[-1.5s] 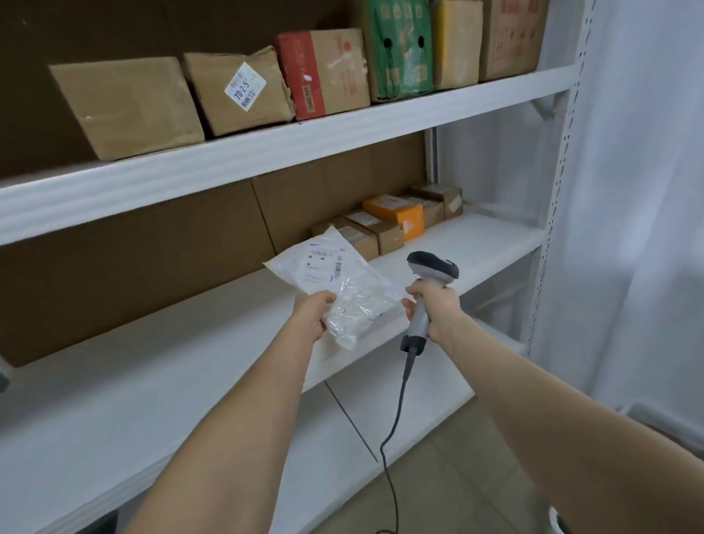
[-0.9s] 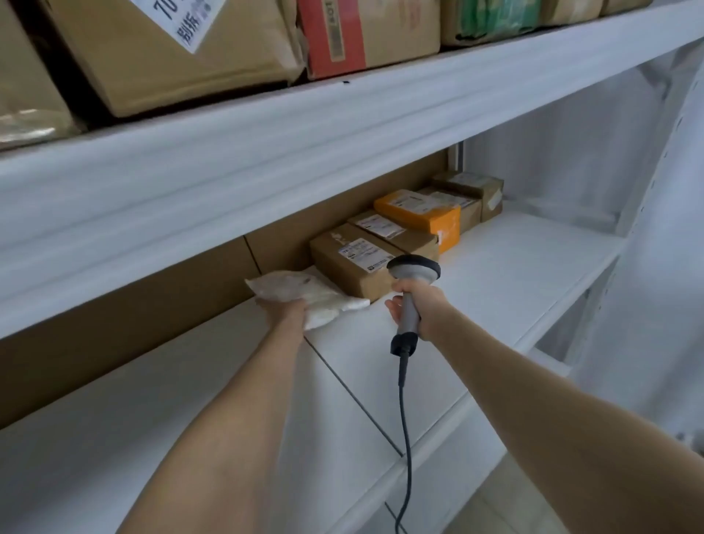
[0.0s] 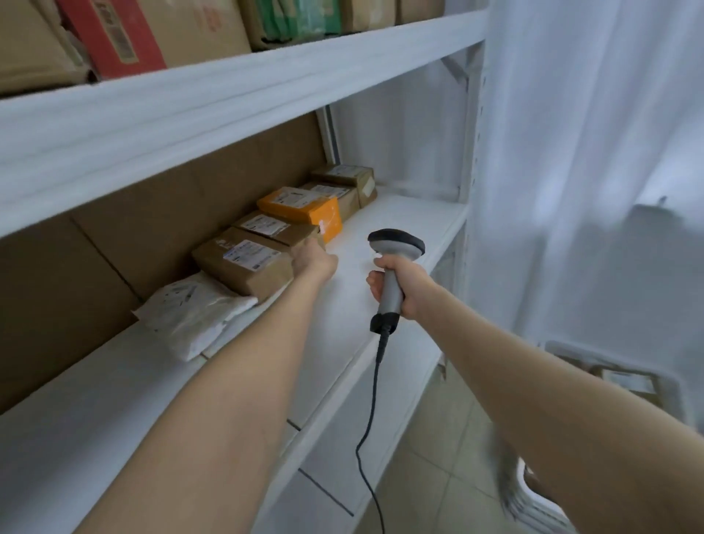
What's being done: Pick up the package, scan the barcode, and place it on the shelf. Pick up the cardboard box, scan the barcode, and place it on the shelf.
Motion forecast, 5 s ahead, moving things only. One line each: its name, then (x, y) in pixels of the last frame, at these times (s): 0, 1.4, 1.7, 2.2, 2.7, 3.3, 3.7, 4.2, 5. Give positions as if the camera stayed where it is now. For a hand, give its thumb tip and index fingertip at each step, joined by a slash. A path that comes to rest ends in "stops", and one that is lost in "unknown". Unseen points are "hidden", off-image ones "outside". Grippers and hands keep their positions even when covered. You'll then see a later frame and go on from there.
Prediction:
gray corded barcode scanner: (392, 277) outside outside (682, 397) (619, 405) (650, 418) (689, 380) outside outside
cardboard box with blue-marked label: hidden (599, 380) (599, 380) (599, 380) (577, 390) (609, 395) (637, 352) (697, 290) outside
left hand: (330, 256)/(315, 244) (686, 398)/(662, 375) (660, 387)/(640, 370) (619, 385)/(604, 373) (573, 376)/(558, 367) (599, 379)/(586, 380) (628, 331)/(621, 331) (702, 250)/(663, 251) outside
right hand: (373, 267)/(375, 269) outside outside (666, 382)/(665, 388) (608, 390)/(607, 399) (634, 403)/(634, 410) (670, 368)/(671, 370) outside outside

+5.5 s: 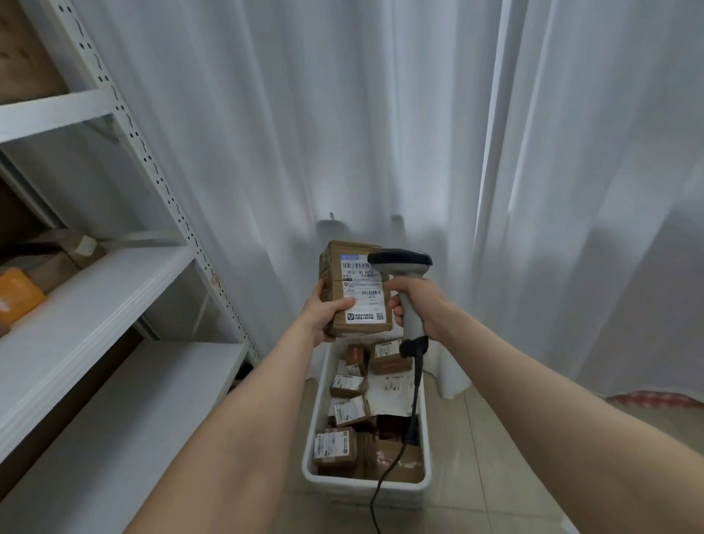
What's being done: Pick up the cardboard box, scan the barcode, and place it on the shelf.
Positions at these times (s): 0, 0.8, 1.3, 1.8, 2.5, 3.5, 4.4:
gray corded barcode scanner: (408, 295) (344, 307) (291, 328) (132, 402) outside outside outside
cardboard box with blue-marked label: (356, 286) (292, 309) (242, 322) (7, 427) outside outside outside
left hand: (357, 302)/(338, 281) (295, 320)/(282, 303) (240, 327)/(233, 322) (39, 429)/(49, 416) outside outside outside
right hand: (385, 288)/(382, 293) (320, 305)/(320, 304) (267, 324)/(270, 324) (81, 411)/(108, 391) outside outside outside

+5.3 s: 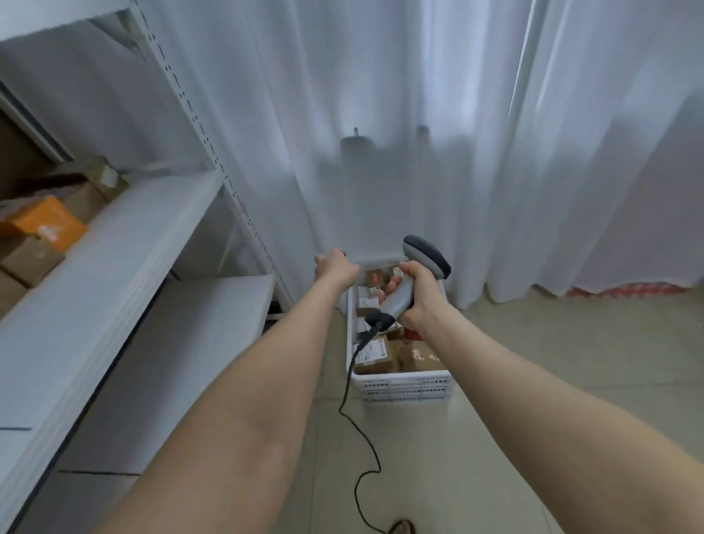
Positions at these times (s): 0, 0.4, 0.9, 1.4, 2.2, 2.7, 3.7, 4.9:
gray corded barcode scanner: (408, 283) (430, 261) (412, 291) (405, 314) (407, 269) (408, 214) (460, 161) (407, 170)
small cardboard box with red-marked label: (364, 325) (364, 325) (364, 325) (382, 326) (380, 268) (375, 199) (399, 180) (332, 208)
left hand: (353, 269)/(340, 256) (384, 261)/(376, 253) (379, 298)/(372, 295) (377, 316)/(367, 322) (366, 255)/(365, 260) (355, 171)/(360, 183) (403, 187)/(380, 179) (335, 215)/(320, 210)
right hand: (393, 269)/(394, 273) (420, 251)/(418, 254) (403, 285)/(403, 290) (397, 310)/(400, 314) (399, 257)/(395, 266) (393, 203)/(391, 210) (438, 157)/(439, 164) (381, 171)/(386, 174)

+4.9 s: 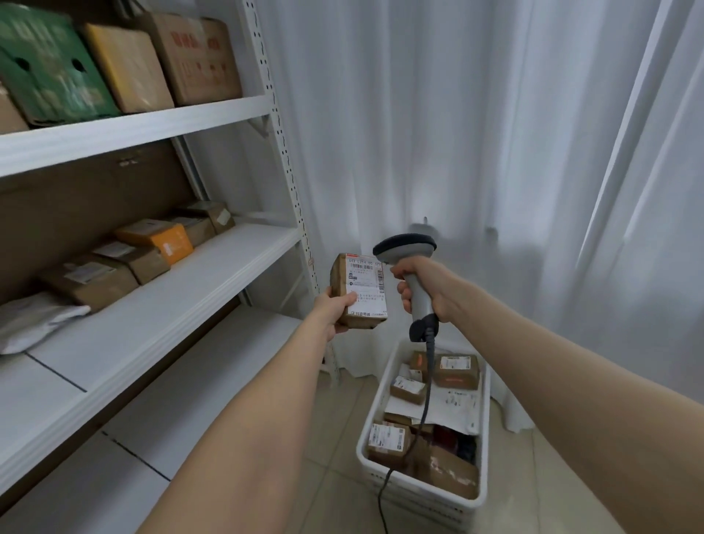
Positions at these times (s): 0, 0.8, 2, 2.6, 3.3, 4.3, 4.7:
gray corded barcode scanner: (415, 281) (268, 286) outside outside outside (341, 331) (425, 346)
small cardboard box with red-marked label: (359, 291) (241, 298) outside outside outside hidden hidden
left hand: (356, 298)/(348, 289) (237, 307)/(235, 300) outside outside outside (313, 304)/(308, 299) (393, 321)/(389, 316)
right hand: (392, 276)/(394, 279) (248, 282)/(247, 287) outside outside outside (332, 314)/(331, 320) (416, 329)/(414, 334)

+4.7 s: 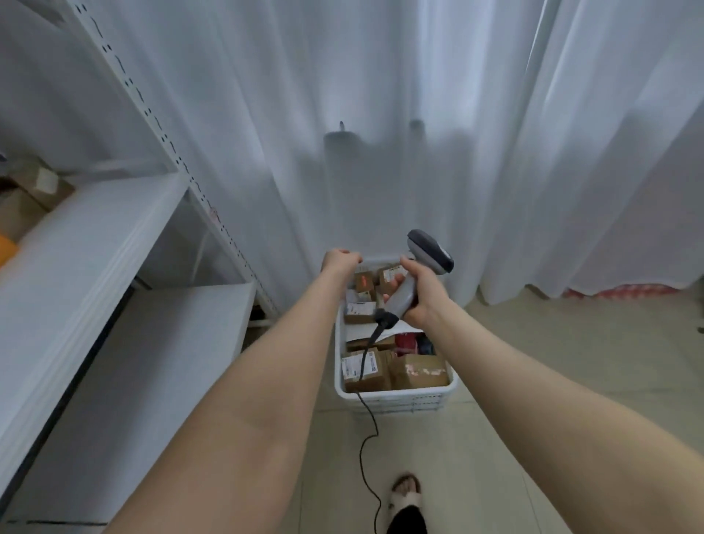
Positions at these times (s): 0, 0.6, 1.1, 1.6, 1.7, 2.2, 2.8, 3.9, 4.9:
gray corded barcode scanner: (411, 277) (409, 306) (386, 340) (383, 346) (381, 345) (389, 342) (397, 276) (490, 216) (430, 238)
taped cardboard box with two labels: (362, 368) (362, 368) (362, 368) (362, 367) (360, 369) (366, 345) (370, 267) (411, 223) (339, 249)
left hand: (358, 259)/(348, 254) (375, 298)/(368, 298) (366, 356)/(357, 363) (354, 353)/(343, 362) (353, 360)/(343, 371) (366, 347)/(360, 346) (367, 273)/(353, 270) (415, 236)/(377, 230) (340, 262)/(306, 258)
right hand: (396, 262)/(395, 269) (397, 297)/(397, 302) (374, 336)/(382, 340) (372, 342)/(378, 345) (371, 341)/(377, 344) (379, 341)/(383, 341) (385, 271)/(387, 274) (465, 207)/(462, 216) (394, 229)/(399, 231)

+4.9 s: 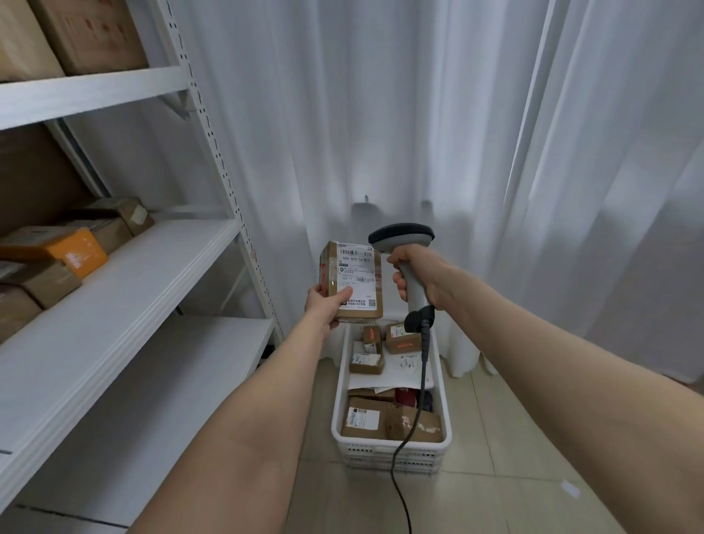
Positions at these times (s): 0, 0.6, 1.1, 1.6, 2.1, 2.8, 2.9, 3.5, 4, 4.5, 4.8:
gray corded barcode scanner: (411, 272) (301, 293) (154, 350) outside outside outside outside outside outside (225, 372) (354, 368)
taped cardboard box with two labels: (352, 282) (246, 290) (48, 379) outside outside outside outside outside outside hidden hidden
left hand: (351, 290)/(327, 287) (240, 289)/(247, 296) (47, 381)/(62, 387) outside outside outside outside outside outside (161, 357)/(165, 339) (301, 347)/(300, 330)
right hand: (389, 264)/(391, 265) (279, 287)/(283, 285) (105, 353)/(123, 342) outside outside outside outside outside outside (207, 346)/(206, 361) (340, 341)/(336, 352)

